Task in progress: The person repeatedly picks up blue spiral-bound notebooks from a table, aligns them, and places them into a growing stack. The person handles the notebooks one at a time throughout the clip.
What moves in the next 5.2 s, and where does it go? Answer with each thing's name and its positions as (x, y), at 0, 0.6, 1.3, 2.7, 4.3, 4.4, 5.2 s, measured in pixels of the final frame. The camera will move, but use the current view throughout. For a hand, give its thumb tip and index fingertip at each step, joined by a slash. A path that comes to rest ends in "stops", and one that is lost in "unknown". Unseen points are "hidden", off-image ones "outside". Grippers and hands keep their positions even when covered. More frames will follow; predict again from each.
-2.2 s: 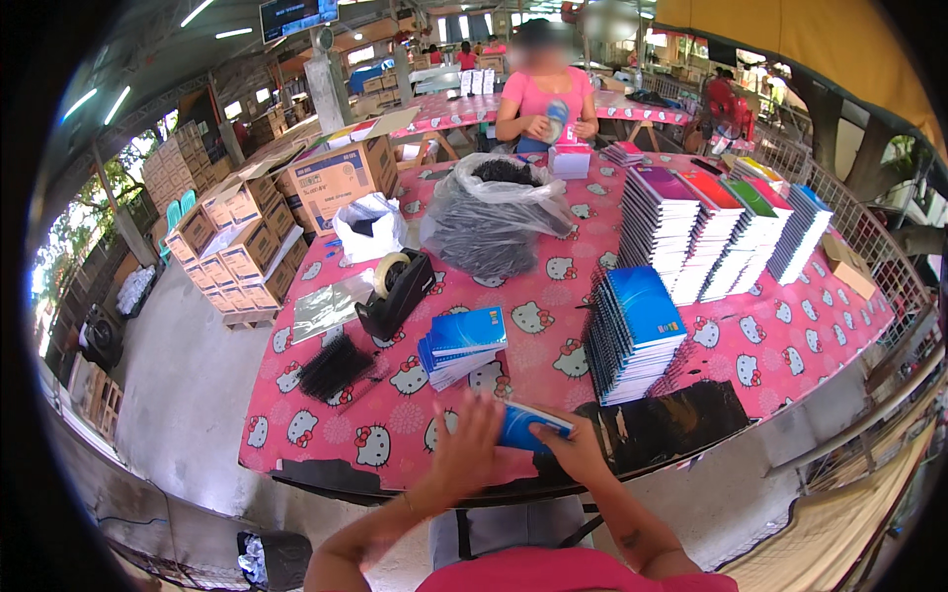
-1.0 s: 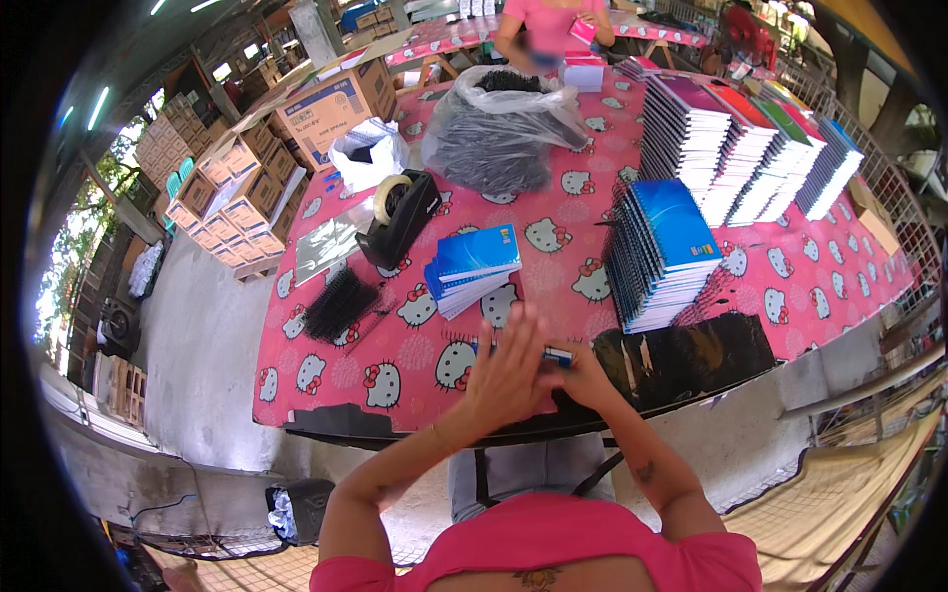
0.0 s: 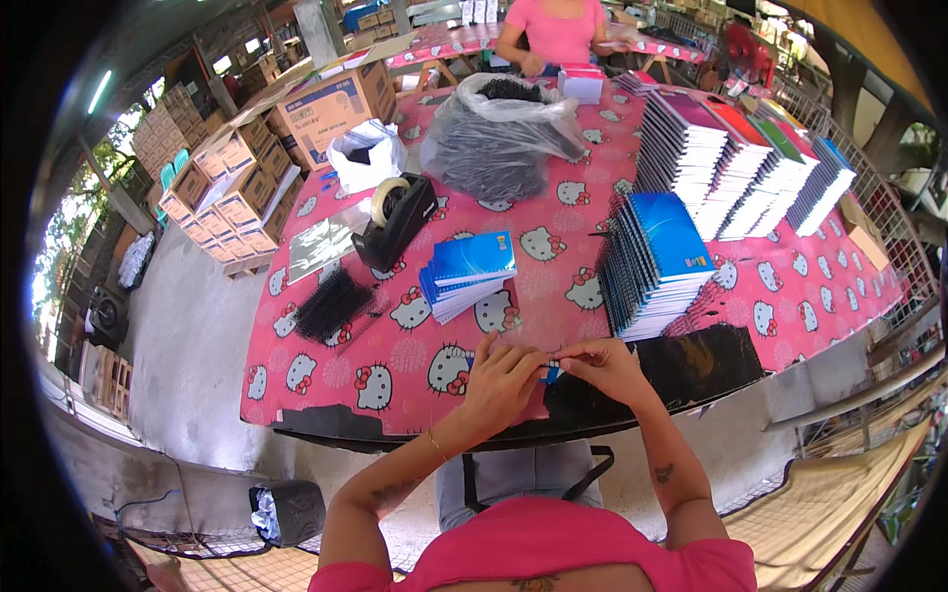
blue notebook: (521, 369) (642, 286) (674, 232) stops
blue notebook: (474, 256) (474, 256) (476, 256) (527, 361) (528, 381) (529, 382) (536, 370)
left hand: (541, 373)/(543, 357) (644, 311)/(650, 254) (480, 275)/(479, 255) (472, 363)/(470, 353) (502, 367)/(493, 350) (503, 368)/(494, 353) (527, 391)/(501, 335)
right hand: (564, 366)/(558, 358) (649, 338)/(676, 257) (680, 305)/(693, 251) (538, 371)/(533, 354) (541, 380)/(538, 367) (541, 382)/(538, 368) (541, 371)/(541, 355)

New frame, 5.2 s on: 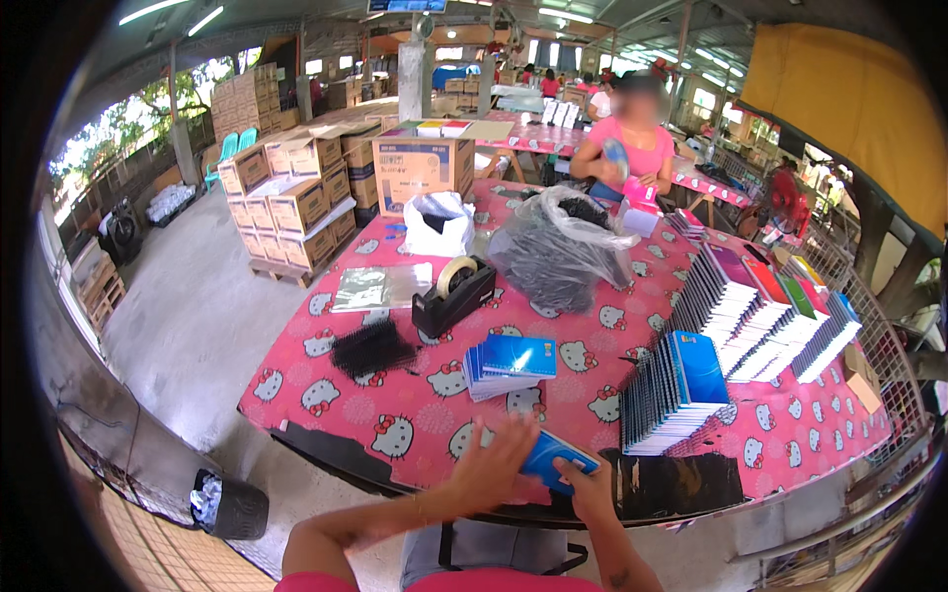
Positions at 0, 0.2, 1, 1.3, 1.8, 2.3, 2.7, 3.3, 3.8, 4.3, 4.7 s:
blue notebook: (554, 460) (546, 466) (548, 460) (547, 463) (547, 453) (555, 458) (555, 460) (534, 454) (539, 454) (541, 458) (547, 466)
left hand: (539, 477)/(531, 424) (549, 473)/(539, 421) (545, 469)/(546, 442) (545, 464)/(542, 451) (555, 491)/(551, 441) (552, 473)/(554, 441) (555, 474)/(559, 449) (559, 478)/(564, 440) (558, 461)/(565, 449) (558, 468)/(560, 454) (553, 470)/(554, 455)
right hand: (556, 463)/(557, 449) (550, 468)/(550, 456) (544, 467)/(541, 455) (543, 470)/(540, 459) (547, 462)/(545, 448) (547, 468)/(545, 451) (542, 472)/(542, 456) (539, 467)/(540, 461) (534, 466)/(537, 456) (570, 467)/(568, 453) (567, 466)/(571, 458)

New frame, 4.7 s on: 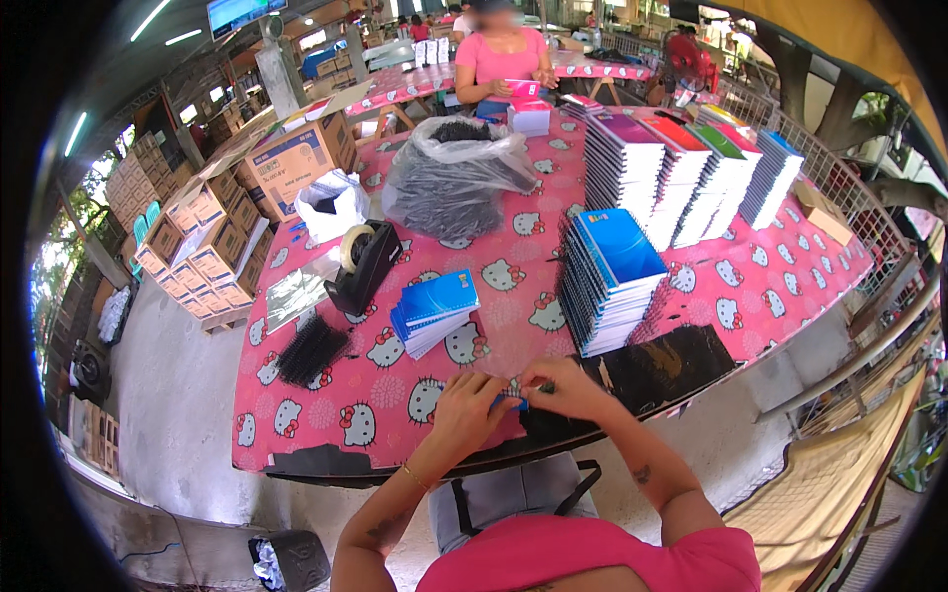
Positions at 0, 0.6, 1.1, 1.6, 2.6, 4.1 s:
blue notebook: (498, 401) (621, 240) stops
blue notebook: (440, 296) (440, 296) (440, 296) (438, 298) (505, 386) (501, 388)
left hand: (513, 401)/(506, 386) (583, 265)/(602, 248) (600, 242)/(569, 232) (446, 321)/(444, 304) (368, 363)/(360, 350) (458, 391)/(454, 374)
right hand: (526, 391)/(527, 382) (638, 287)/(657, 249) (634, 231)/(626, 213) (670, 321)/(656, 267) (518, 389)/(513, 374) (513, 390)/(507, 376)

